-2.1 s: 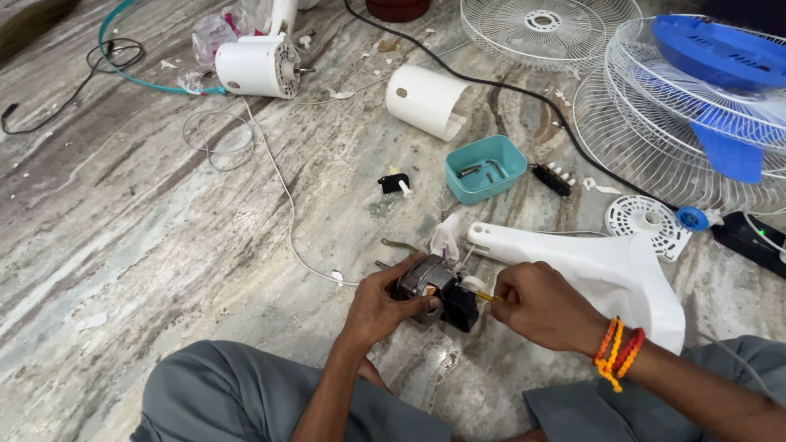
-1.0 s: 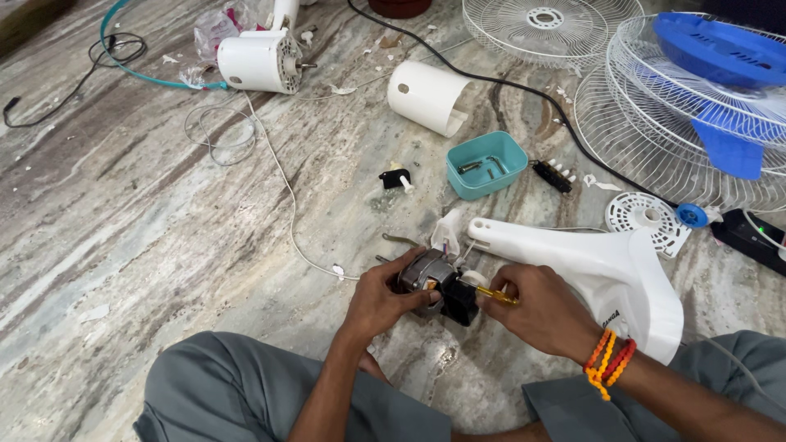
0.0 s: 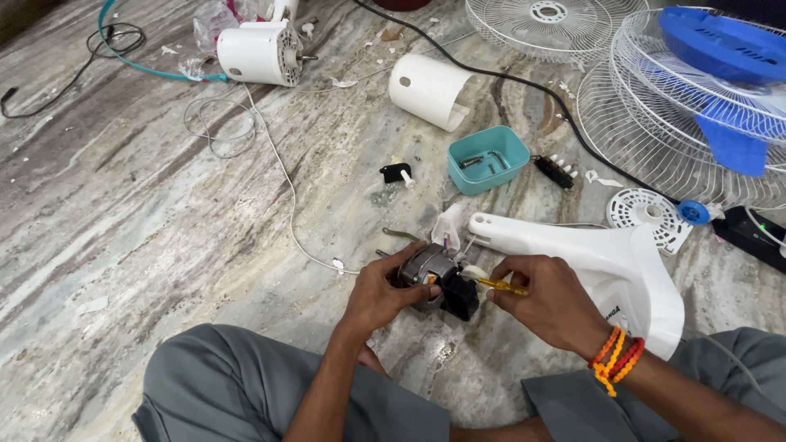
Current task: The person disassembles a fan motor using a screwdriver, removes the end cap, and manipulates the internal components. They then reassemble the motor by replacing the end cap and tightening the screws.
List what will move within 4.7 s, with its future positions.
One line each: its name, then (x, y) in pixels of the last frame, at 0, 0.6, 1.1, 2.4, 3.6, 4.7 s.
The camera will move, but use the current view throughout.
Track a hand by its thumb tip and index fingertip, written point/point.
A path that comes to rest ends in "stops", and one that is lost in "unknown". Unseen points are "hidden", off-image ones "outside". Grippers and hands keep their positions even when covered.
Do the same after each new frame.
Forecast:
right hand: (486, 293)/(498, 283) (484, 283)/(504, 288) (497, 280)/(504, 292) (492, 283)/(507, 277) stops

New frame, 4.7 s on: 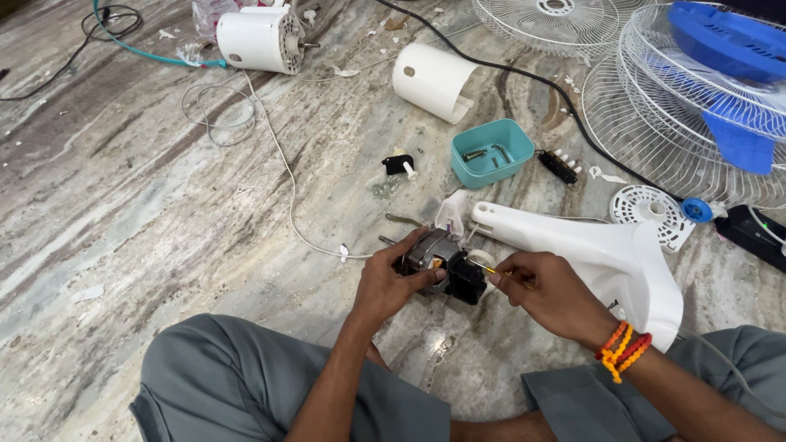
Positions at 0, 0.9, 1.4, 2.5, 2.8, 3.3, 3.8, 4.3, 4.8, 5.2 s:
yellow-handled screwdriver: (490, 271) (485, 244) (476, 248) (498, 247) (515, 257) (540, 268) (521, 279) (532, 287) (532, 278) (487, 191)
black plastic gearbox: (467, 280) (467, 281) (466, 283) (473, 284) (484, 294) (507, 298) (500, 304) (486, 307) (471, 313) (471, 313)
right hand: (491, 278)/(496, 284) (469, 259)/(485, 262) (467, 266)/(481, 262) (479, 268)/(490, 265) (495, 279)/(508, 282) (519, 285)/(523, 285) (509, 291)/(514, 289) (513, 303)/(511, 297) (511, 285)/(507, 282) (462, 204)/(460, 200)

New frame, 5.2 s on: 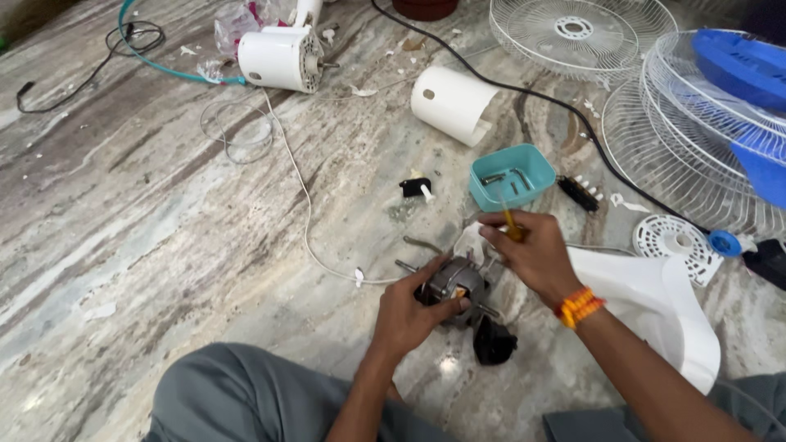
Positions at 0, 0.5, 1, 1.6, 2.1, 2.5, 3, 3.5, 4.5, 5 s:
yellow-handled screwdriver: (510, 220) (436, 166) (430, 162) (514, 282) (486, 303) (497, 289) (496, 289) (500, 288) (501, 278) (504, 289)
left hand: (467, 307)/(446, 253) (464, 312)/(449, 260) (459, 306)/(445, 255) (458, 303)/(443, 257) (456, 290)/(453, 262) (456, 291)/(451, 263) (454, 284)/(446, 263) (457, 290)/(443, 264) (451, 297)/(434, 260) (448, 289)/(430, 264)
right hand: (483, 232)/(481, 228) (435, 178)/(440, 174) (432, 173)/(436, 171) (476, 297)/(490, 285) (453, 325)/(486, 282) (453, 331)/(481, 275) (456, 331)/(480, 277) (457, 330)/(483, 275) (492, 313)/(490, 260) (490, 324)/(495, 268)

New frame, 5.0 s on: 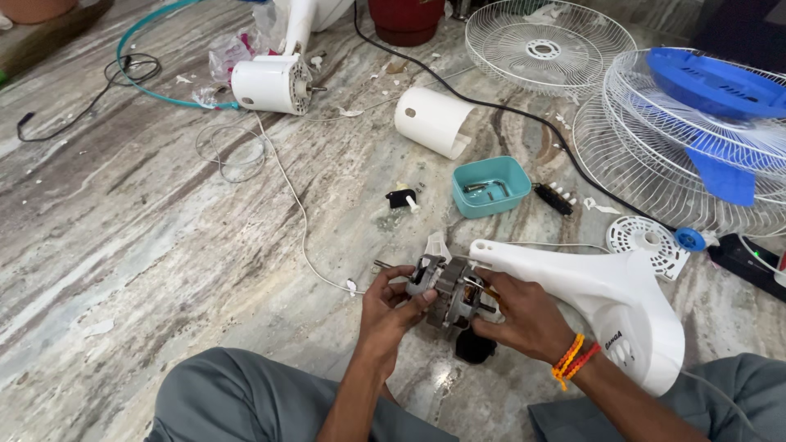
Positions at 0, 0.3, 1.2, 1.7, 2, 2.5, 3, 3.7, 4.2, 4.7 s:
yellow-handled screwdriver: (488, 291) (488, 296) (483, 304) (501, 316) (500, 303) (494, 293) (501, 288) (506, 287) stops
grey metal fan motor: (453, 293) (455, 294) (453, 300) (460, 306) (461, 301) (459, 297) (466, 295) (471, 295) stops
grey metal motor end cap: (425, 279) (425, 277) (430, 283) (448, 291) (449, 291) (451, 290) (455, 283) (451, 282) (447, 272) (443, 273)
left hand: (434, 292)/(417, 270) (431, 292)/(415, 270) (409, 294)/(407, 279) (428, 307)/(435, 284) (461, 306)/(440, 286) (469, 313)/(440, 285) (473, 312)/(447, 267) (456, 291)/(436, 277) (448, 283)/(435, 268) (434, 276)/(429, 271)
right hand: (475, 324)/(478, 272) (475, 326)/(480, 275) (470, 334)/(481, 288) (478, 346)/(494, 299) (467, 341)/(491, 290) (464, 330)/(487, 272) (468, 332)/(483, 279) (468, 328)/(484, 274) (464, 324)/(483, 272) (461, 319)/(482, 274)

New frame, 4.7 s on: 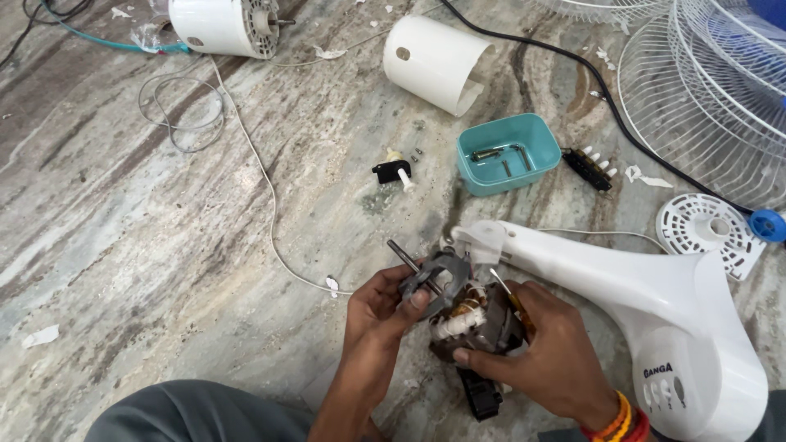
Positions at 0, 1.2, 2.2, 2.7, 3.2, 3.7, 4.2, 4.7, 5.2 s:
yellow-handled screwdriver: (517, 304) (501, 305) (491, 289) (503, 304) (495, 315) (511, 314) stops
grey metal fan motor: (474, 322) (478, 320) (460, 314) (464, 311) (457, 316) (463, 311) (462, 322) stops
grey metal motor end cap: (436, 282) (421, 290) (404, 285) (412, 295) (409, 291) (412, 297) (410, 309) (413, 310) (425, 311)
left hand: (423, 291)/(420, 275) (459, 314)/(436, 296) (417, 293)/(417, 296) (433, 304)/(443, 321) (424, 300)/(439, 317) (387, 290)/(436, 316) (384, 281)/(420, 284) (394, 281)/(423, 284) (410, 285)/(439, 286)
right hand: (455, 356)/(487, 288) (458, 355)/(491, 280) (438, 351)/(487, 288) (446, 352)/(496, 288) (438, 353)/(490, 295) (446, 355)/(495, 298) (449, 369)/(488, 300) (451, 371)/(493, 303) (445, 366)/(488, 293)

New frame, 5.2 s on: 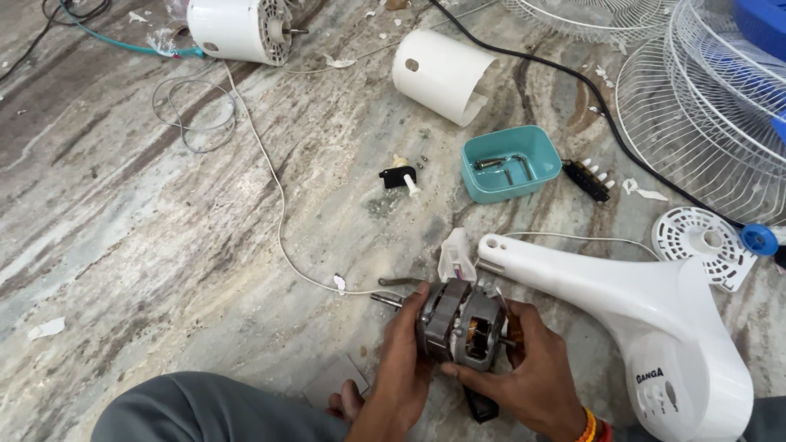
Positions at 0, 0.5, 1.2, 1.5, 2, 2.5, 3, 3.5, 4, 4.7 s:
yellow-handled screwdriver: (513, 325) (514, 324) (499, 305) (525, 305) (516, 305) (515, 305) (517, 308) (538, 307) stops
grey metal fan motor: (463, 323) (464, 323) (465, 325) (476, 312) (472, 314) (470, 315) (473, 317) (487, 322) stops
grey metal motor end cap: (431, 314) (432, 315) (439, 314) (447, 306) (441, 308) (439, 309) (441, 311) (458, 315) stops
left hand: (418, 289)/(445, 291) (418, 293)/(448, 293) (437, 294)/(460, 299) (459, 318)/(460, 299) (447, 310)/(462, 300) (447, 303)/(454, 304) (436, 308)/(455, 306) (447, 306)/(471, 310) (435, 301)/(449, 318) (440, 308)/(446, 317)
right hand: (450, 368)/(493, 299) (451, 365)/(502, 291) (438, 360)/(491, 298) (459, 342)/(495, 295) (461, 349)/(488, 284) (456, 355)/(481, 275) (456, 354)/(487, 273) (482, 325)/(496, 289) (462, 339)/(492, 286) (471, 335)/(496, 284)

